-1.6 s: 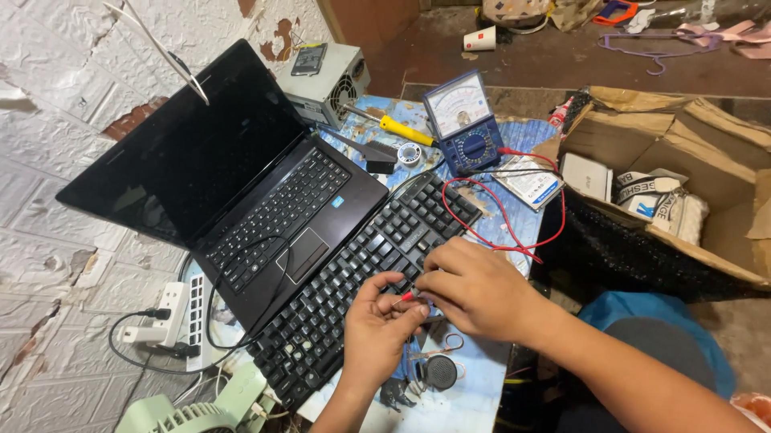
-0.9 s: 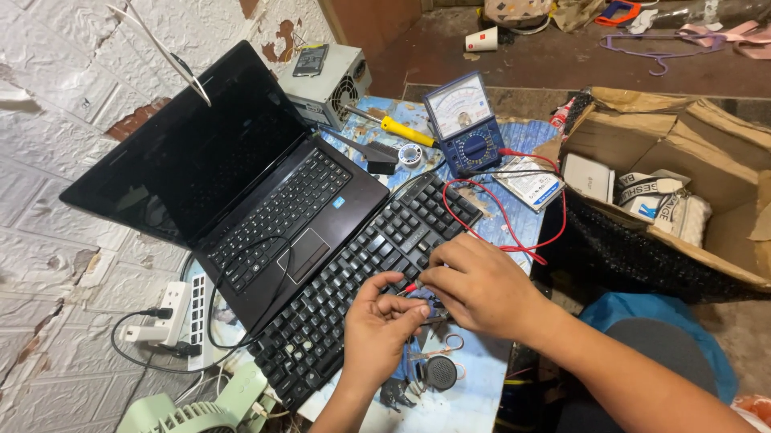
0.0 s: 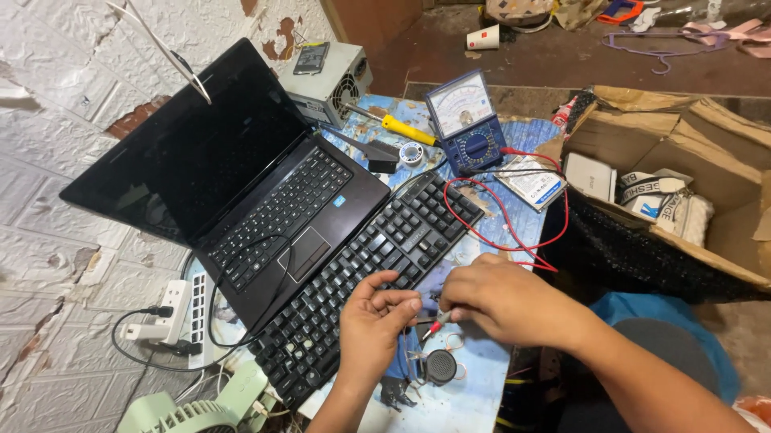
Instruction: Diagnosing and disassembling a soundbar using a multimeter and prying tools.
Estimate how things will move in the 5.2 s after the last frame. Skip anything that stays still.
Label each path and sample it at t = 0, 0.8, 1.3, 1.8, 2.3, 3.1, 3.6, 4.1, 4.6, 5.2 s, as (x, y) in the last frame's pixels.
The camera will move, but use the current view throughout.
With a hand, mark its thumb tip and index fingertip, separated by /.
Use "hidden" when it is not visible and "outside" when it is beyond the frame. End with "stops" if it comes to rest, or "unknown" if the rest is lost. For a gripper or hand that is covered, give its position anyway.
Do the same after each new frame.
red-tipped multimeter probe: (441, 320) (436, 287) (434, 295) hidden hidden hidden (444, 295) (443, 284) (441, 294) (479, 287)
black-tipped multimeter probe: hidden (433, 253) (418, 268) (405, 281) (404, 281) (403, 282) (437, 279) (481, 265) (473, 284) (493, 261)
left hand: (418, 302)/(400, 276) (416, 301)/(399, 277) (423, 305)/(406, 283) (423, 308)/(401, 276) (423, 308)/(400, 277) (424, 309)/(400, 277) (418, 306)/(402, 285) (406, 298)/(392, 292) (408, 306)/(397, 310) (422, 320)/(435, 314)
right hand: (446, 317)/(451, 315) (446, 287)/(439, 280) (431, 274)/(420, 268) (424, 289)/(415, 289) (426, 288)/(414, 291) (426, 288)/(414, 288) (456, 283)/(436, 269) (487, 289)/(459, 288) (457, 312)/(440, 289) (477, 290)/(478, 274)

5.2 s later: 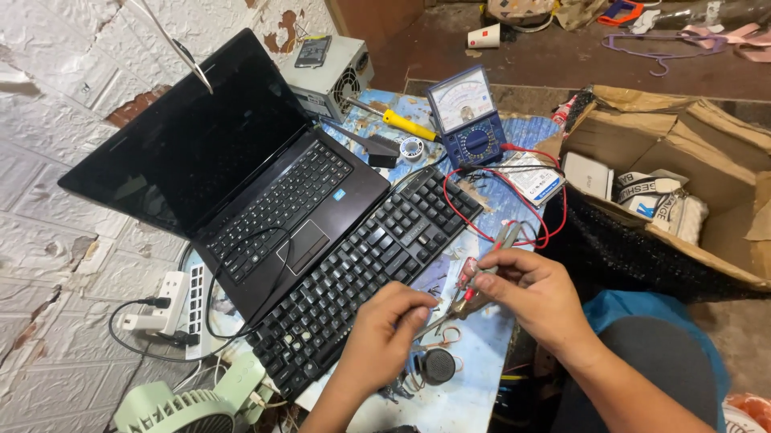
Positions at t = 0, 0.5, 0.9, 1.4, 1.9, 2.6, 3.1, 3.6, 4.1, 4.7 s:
red-tipped multimeter probe: (479, 279) (493, 250) (500, 238) (498, 234) (503, 230) (501, 235) (495, 243) (487, 254) (483, 262) (500, 237)
black-tipped multimeter probe: (494, 254) (505, 235) (513, 225) (508, 221) (511, 220) (509, 224) (508, 225) (483, 231) (488, 244) (508, 236)
small round black speaker with wires: (436, 366) (436, 366) (436, 366) (439, 367) (439, 316) (413, 283) (413, 286) (417, 285) (419, 284) (429, 299)
left hand: (423, 311)/(436, 305) (462, 357)/(455, 329) (447, 415)/(468, 342) (434, 385)/(455, 358) (442, 327)/(446, 295) (403, 291)/(409, 262) (404, 292)/(411, 265) (403, 287)/(416, 265) (416, 304)/(413, 265) (432, 321)/(424, 283)
right hand: (478, 282)/(479, 266) (473, 272)/(476, 264) (479, 257)/(482, 254) (476, 260)/(479, 256) (479, 257)/(482, 254) (488, 253)/(488, 243) (505, 254)/(486, 235) (492, 236)/(489, 214) (486, 247)/(484, 240) (447, 312)/(453, 262)

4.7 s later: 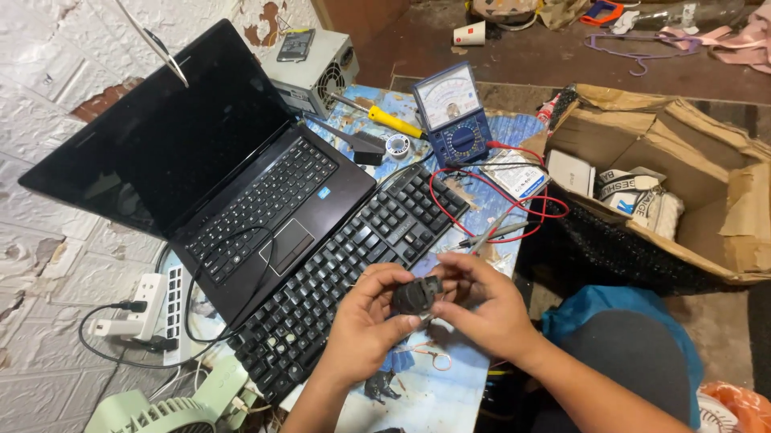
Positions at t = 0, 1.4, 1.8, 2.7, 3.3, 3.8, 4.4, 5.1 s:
small round black speaker with wires: (416, 297) (396, 307) (398, 298) (403, 291) stops
long black soundbar: hidden outside outside outside outside outside (503, 415) (430, 424)
left hand: (419, 319)/(410, 281) (367, 340)/(369, 329) (354, 355)/(366, 340) outside/(371, 405) outside/(330, 430) outside outside/(491, 372) (579, 385)/(515, 330)
right hand: (433, 310)/(439, 259) (411, 316)/(406, 314) (409, 306)/(404, 298) outside/(403, 399) outside outside/(468, 428) (693, 386)/(648, 310) (657, 309)/(641, 297)

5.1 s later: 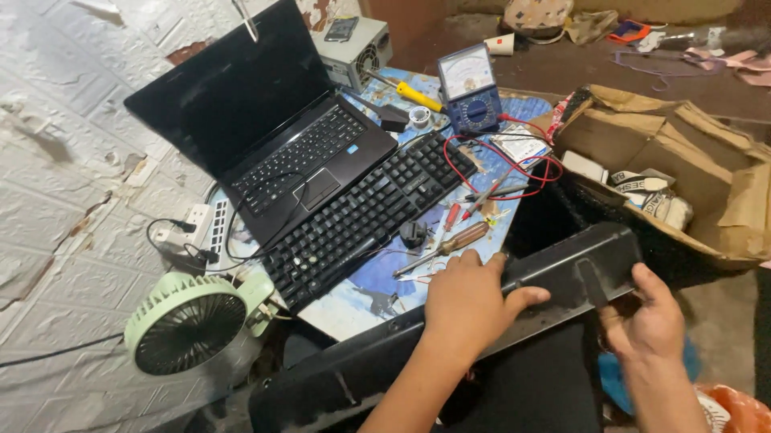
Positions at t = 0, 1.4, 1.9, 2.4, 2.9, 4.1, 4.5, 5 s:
long black soundbar: (422, 349) (407, 344) (420, 347) (414, 362) (411, 363) (412, 358) (423, 341) (415, 340)
left hand: (547, 291)/(502, 261) (354, 382)/(349, 360) (385, 395)/(364, 369) (369, 386)/(346, 355) (366, 393)/(346, 352) (387, 391)/(350, 351) (395, 380)/(355, 335) (362, 410)/(342, 391)
right hand: (636, 268)/(624, 259) (668, 256)/(646, 234) (681, 257)/(649, 226) (696, 265)/(683, 235) (685, 270)/(666, 240) (690, 265)/(671, 234) (677, 239)/(661, 231) (547, 313)/(549, 290)

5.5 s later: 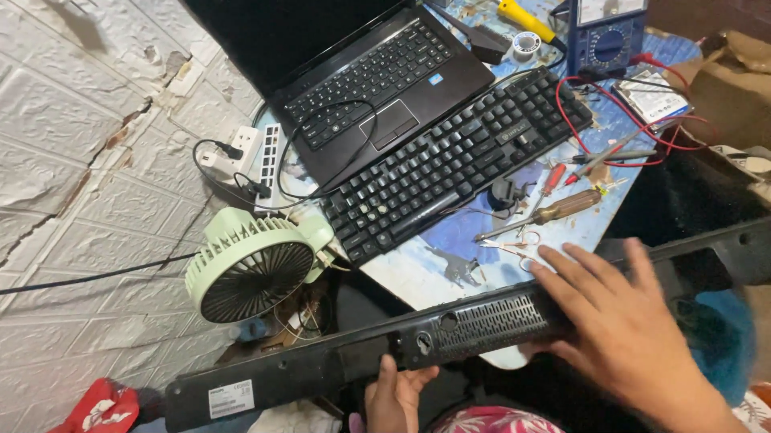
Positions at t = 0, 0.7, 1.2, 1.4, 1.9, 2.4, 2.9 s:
long black soundbar: (488, 322) (492, 309) (495, 310) (505, 310) (499, 321) stops
left hand: (382, 356)/(407, 349) (380, 347)/(407, 348) (405, 369)/(387, 343) (404, 365)/(401, 338) (412, 361)/(420, 343) (417, 365)/(407, 347) (344, 383)/(327, 331)
right hand: (542, 347)/(539, 265) (561, 332)/(581, 253) (567, 332)/(574, 258) (571, 333)/(574, 256) (465, 397)/(464, 300) (435, 377)/(436, 299) (444, 377)/(443, 298)

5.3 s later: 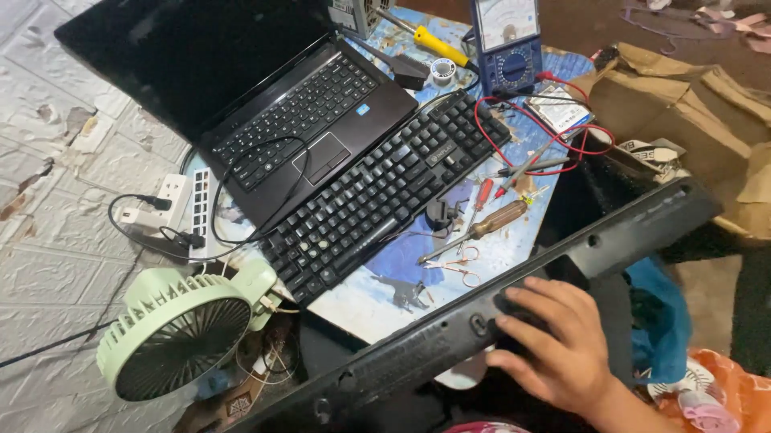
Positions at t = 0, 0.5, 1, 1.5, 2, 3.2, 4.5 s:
long black soundbar: (410, 358) (417, 361) (429, 349) (451, 332) (446, 340) stops
brown-handled screwdriver: (475, 232) (475, 232) (475, 232) (475, 232) (471, 237) (487, 248) (481, 228)
right hand: (490, 359)/(500, 320) (565, 301)/(572, 282) (570, 238)/(558, 233) (568, 243)/(563, 236) (506, 232)/(505, 215) (499, 260)/(497, 240) (518, 239)/(502, 227)

